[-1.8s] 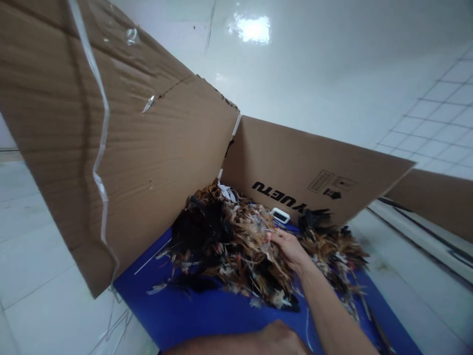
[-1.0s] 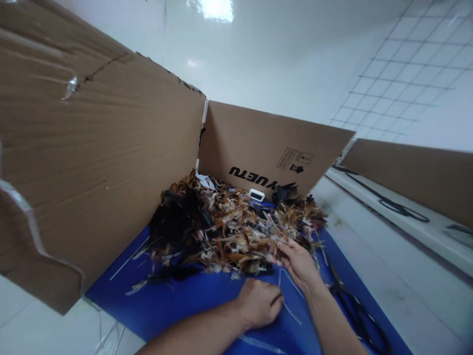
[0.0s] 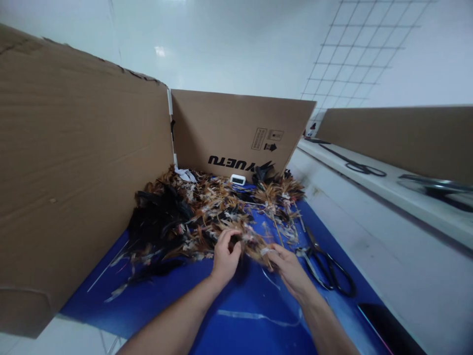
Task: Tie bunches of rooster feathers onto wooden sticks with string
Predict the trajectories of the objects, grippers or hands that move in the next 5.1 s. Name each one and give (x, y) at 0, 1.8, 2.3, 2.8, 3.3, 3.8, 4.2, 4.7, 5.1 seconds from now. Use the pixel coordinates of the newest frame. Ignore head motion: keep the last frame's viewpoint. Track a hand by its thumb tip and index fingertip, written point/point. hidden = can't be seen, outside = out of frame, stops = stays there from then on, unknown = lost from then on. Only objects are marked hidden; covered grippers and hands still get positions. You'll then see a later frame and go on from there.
strung bunch of brown feathers: (250, 245) (240, 249) (243, 257) (249, 262) (243, 276) (245, 272) (240, 275) (243, 291) (237, 295)
small brown feather tuft: hidden hidden hidden hidden hidden (249, 235) (275, 230) (302, 242) (284, 260)
right hand: (264, 250)/(263, 253) (268, 250)/(260, 251) (263, 257)/(254, 260) (262, 257)/(256, 257) (250, 280)/(244, 287) (246, 282)/(241, 285) (247, 285)/(241, 284) (244, 286)/(240, 287) (243, 289)/(238, 286)

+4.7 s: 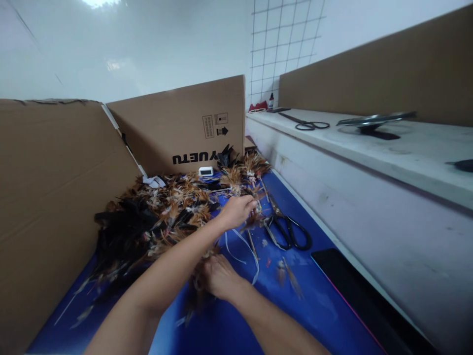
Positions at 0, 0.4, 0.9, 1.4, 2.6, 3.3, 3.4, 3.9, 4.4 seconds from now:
strung bunch of brown feathers: (200, 278) (197, 283) (197, 266) (202, 257) (187, 248) (191, 247) (189, 246) (194, 253) (190, 251)
small brown feather tuft: (253, 215) (240, 237) (240, 237) (240, 237) (240, 237) (226, 239) (222, 237) (207, 234) (250, 226)
left hand: (255, 202)/(253, 210) (268, 211)/(268, 208) (208, 229)/(214, 228) (201, 253)/(205, 248) (170, 224)/(173, 227) (163, 225)/(166, 223) (165, 226)/(167, 222) (189, 239)/(196, 236) (177, 234)/(179, 219)
right hand: (199, 273)/(199, 275) (202, 275)/(200, 274) (205, 255)/(195, 256) (209, 243)/(205, 248) (197, 266)/(192, 270) (232, 238)/(230, 239) (228, 236)/(226, 239) (216, 238)/(215, 235) (237, 234)/(237, 237)

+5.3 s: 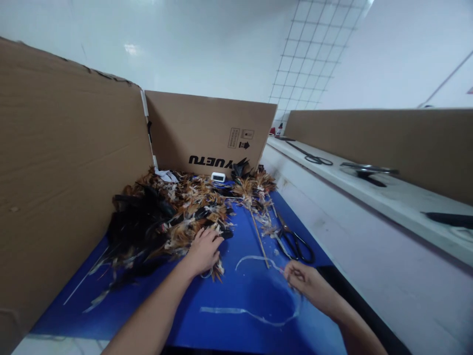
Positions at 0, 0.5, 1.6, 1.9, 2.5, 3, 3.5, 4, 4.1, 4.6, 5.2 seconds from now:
wooden stick with tied feathers: (248, 203) (248, 203) (245, 199) (224, 198) stops
long white plastic string: (285, 321) (284, 296) hidden hidden outside outside outside (280, 261) (263, 263) (246, 267) (246, 267)
left hand: (218, 252)/(225, 241) (219, 248)/(225, 242) (219, 247)/(227, 242) (217, 246)/(231, 229) (220, 247)/(230, 240) stops
right hand: (288, 277)/(289, 282) (258, 236)/(259, 236) (251, 229)/(253, 235) (226, 221)/(227, 226) outside outside (331, 320)/(334, 342) (292, 200)/(294, 210) (269, 218)/(269, 223) (280, 245)/(283, 248) (276, 242)/(268, 229)

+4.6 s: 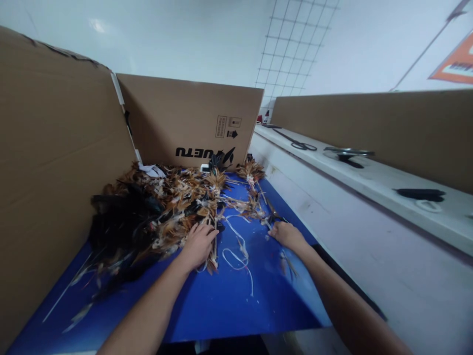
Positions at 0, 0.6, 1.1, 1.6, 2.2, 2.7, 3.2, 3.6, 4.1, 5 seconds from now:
small dark brown feather tuft: hidden hidden hidden hidden hidden (252, 206) (252, 209) (252, 212) (258, 191) hidden
left hand: (210, 241)/(220, 233) (209, 241)/(220, 233) (210, 241)/(221, 232) (211, 241)/(221, 233) (211, 241)/(221, 233) (212, 240)/(221, 232) (213, 240)/(221, 232) (214, 240)/(221, 233) (214, 241)/(221, 233) (220, 242)/(224, 232)
right hand: (270, 231)/(273, 233) (266, 228)/(258, 217) (242, 211)/(239, 203) (246, 231)/(240, 226) (247, 218)/(245, 212) (254, 207)/(255, 204) unknown

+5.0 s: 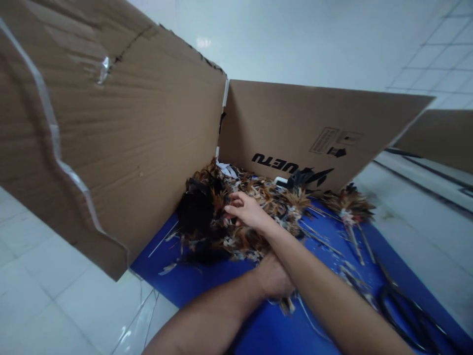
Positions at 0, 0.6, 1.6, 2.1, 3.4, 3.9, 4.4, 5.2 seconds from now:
left hand: (308, 280)/(311, 268) (306, 285)/(311, 276) (311, 290)/(310, 286) (304, 286)/(309, 280) (299, 287)/(296, 287) (301, 289)/(304, 285) (303, 287)/(310, 283) (301, 291)/(300, 292)
right hand: (227, 209)/(228, 200) (251, 232)/(253, 236) (264, 203)/(270, 201) (243, 221)/(241, 224) (334, 268)/(332, 264) (235, 244)/(234, 245) (249, 229)/(252, 230) (258, 217)/(261, 212)

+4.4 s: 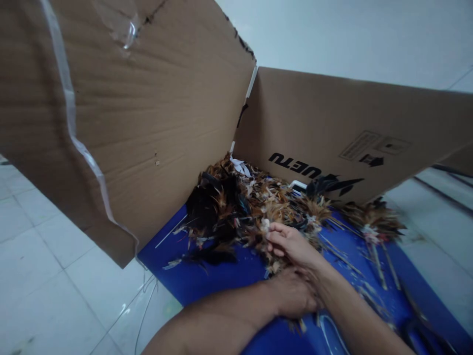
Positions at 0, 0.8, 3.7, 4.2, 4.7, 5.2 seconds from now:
brown feather tuft with pink base: hidden hidden (198, 236) (278, 237) (322, 265) (338, 279)
left hand: (317, 304)/(325, 300) (314, 307)/(312, 308) unknown
right hand: (265, 234)/(268, 235) (276, 222)/(279, 217) (206, 240)/(205, 242) (272, 233)/(274, 239) (333, 275)/(327, 272) (362, 286)/(351, 289)

